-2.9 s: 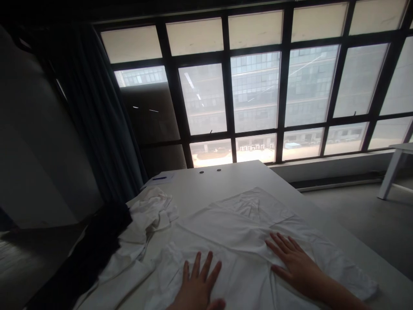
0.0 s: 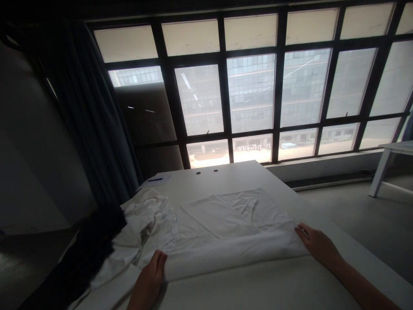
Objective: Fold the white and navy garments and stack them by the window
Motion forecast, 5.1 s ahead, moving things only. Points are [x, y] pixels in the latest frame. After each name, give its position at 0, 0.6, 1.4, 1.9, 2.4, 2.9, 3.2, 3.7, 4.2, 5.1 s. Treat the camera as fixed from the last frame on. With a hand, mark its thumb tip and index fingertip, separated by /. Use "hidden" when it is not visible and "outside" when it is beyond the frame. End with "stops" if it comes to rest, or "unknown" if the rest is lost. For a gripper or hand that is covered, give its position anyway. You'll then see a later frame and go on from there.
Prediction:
left hand: [165, 254]/[166, 262] [168, 257]/[169, 264] [168, 255]/[170, 251] [171, 253]/[172, 252] [169, 253]/[171, 253] [167, 260]/[167, 261] [166, 257]/[168, 256] [198, 271]/[200, 249] unknown
right hand: [297, 229]/[298, 232] [298, 227]/[299, 230] [300, 225]/[302, 228] [302, 224]/[303, 228] [303, 224]/[301, 223] [303, 229]/[303, 232] [304, 228]/[303, 230] [278, 247]/[271, 232] [265, 249]/[252, 232] [282, 238]/[282, 223]

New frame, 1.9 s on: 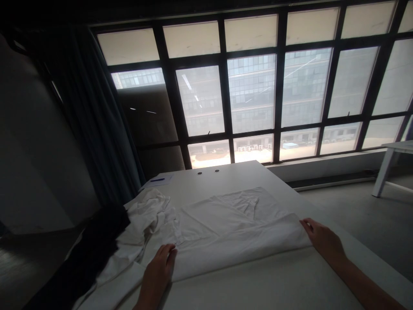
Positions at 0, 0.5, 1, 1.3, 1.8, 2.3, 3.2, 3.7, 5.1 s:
white T-shirt: [236, 232] [236, 232] [236, 233] [236, 233] [235, 231] [232, 231] [233, 231] [238, 250] [239, 252]
left hand: [174, 251]/[175, 250] [172, 251]/[173, 251] [170, 258]/[170, 259] [169, 255]/[171, 254] [200, 269]/[201, 248] unknown
right hand: [303, 223]/[304, 227] [304, 223]/[302, 222] [304, 228]/[304, 232] [304, 227]/[304, 229] [279, 246]/[272, 231] [266, 248]/[253, 231] [283, 237]/[283, 222] [297, 238]/[297, 237] [270, 253]/[263, 237]

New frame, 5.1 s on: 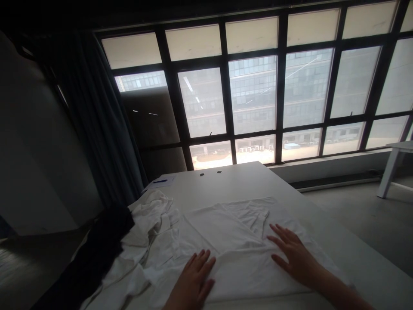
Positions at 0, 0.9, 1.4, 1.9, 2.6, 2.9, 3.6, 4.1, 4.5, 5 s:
white T-shirt: [244, 253] [250, 274] [249, 272] [246, 260] [250, 265] [252, 267] stops
left hand: [210, 279]/[215, 257] [188, 287]/[191, 281] [182, 244]/[184, 237] [185, 223]/[186, 225] [188, 256]/[194, 245] [229, 258]/[233, 247] [226, 253]/[230, 251] [223, 257]/[230, 255] [227, 257]/[231, 258] [228, 257]/[233, 256]
right hand: [276, 255]/[268, 238] [300, 247]/[313, 257] [292, 226]/[285, 217] [283, 206]/[282, 207] [304, 240]/[300, 241] [305, 240]/[300, 239] [308, 239]/[304, 240] [307, 239]/[308, 243] [307, 239]/[307, 244] [291, 230]/[284, 226]

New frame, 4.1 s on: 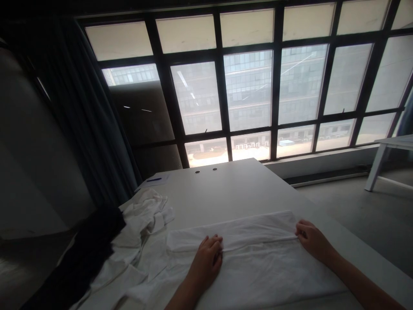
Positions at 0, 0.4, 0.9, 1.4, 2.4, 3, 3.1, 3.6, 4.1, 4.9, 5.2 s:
left hand: [217, 255]/[223, 253] [221, 255]/[225, 256] [221, 255]/[227, 254] [221, 255]/[227, 255] [176, 242]/[173, 231] [169, 237]/[167, 235] [169, 238]/[168, 234] [169, 238]/[168, 234] [179, 238]/[183, 226] unknown
right hand: [299, 234]/[300, 238] [300, 234]/[299, 238] [285, 226]/[278, 222] [247, 232]/[250, 219] [248, 233]/[251, 219] unknown

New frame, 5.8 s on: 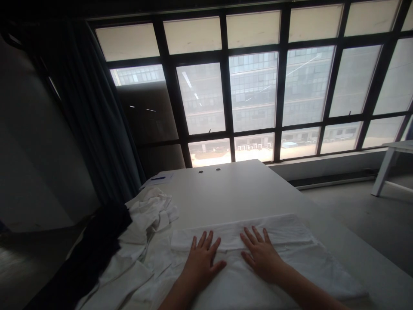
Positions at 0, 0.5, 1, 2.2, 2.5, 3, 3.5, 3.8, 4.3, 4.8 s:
white T-shirt: [252, 262] [253, 262] [253, 262] [254, 257] [266, 264] [267, 266] [268, 264] [267, 264] [269, 258] [267, 254]
left hand: [225, 264]/[222, 239] [231, 269]/[229, 238] [232, 280]/[230, 244] [225, 263]/[215, 236] [238, 280]/[224, 245] [226, 266]/[215, 238] [200, 251]/[186, 234] outside/[237, 260] [240, 274]/[233, 244] [201, 275]/[202, 239]
right hand: [240, 254]/[239, 236] [242, 255]/[237, 233] [239, 269]/[231, 245] [243, 254]/[236, 237] [243, 250]/[244, 249] [241, 246]/[242, 228] [249, 236]/[254, 221] [249, 236]/[253, 221] [238, 255]/[238, 237] [241, 251]/[234, 240]

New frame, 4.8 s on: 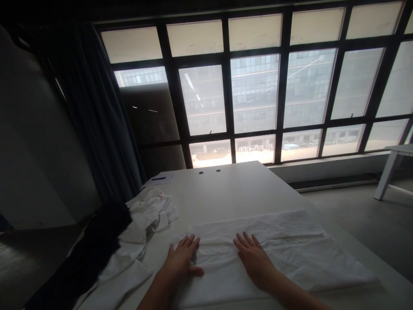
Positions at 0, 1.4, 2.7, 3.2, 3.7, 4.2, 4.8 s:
white T-shirt: [265, 257] [264, 257] [274, 261] stops
left hand: [198, 275]/[200, 239] [183, 272]/[194, 236] [225, 246]/[229, 242] [208, 235]/[210, 230] [210, 235]/[210, 243] [212, 238]/[209, 250] [210, 238]/[209, 248]
right hand: [239, 253]/[232, 242] [245, 252]/[237, 246] [242, 231]/[239, 229] [239, 237]/[240, 224] [230, 247]/[228, 236] [233, 235]/[234, 238] [238, 239]/[239, 234]

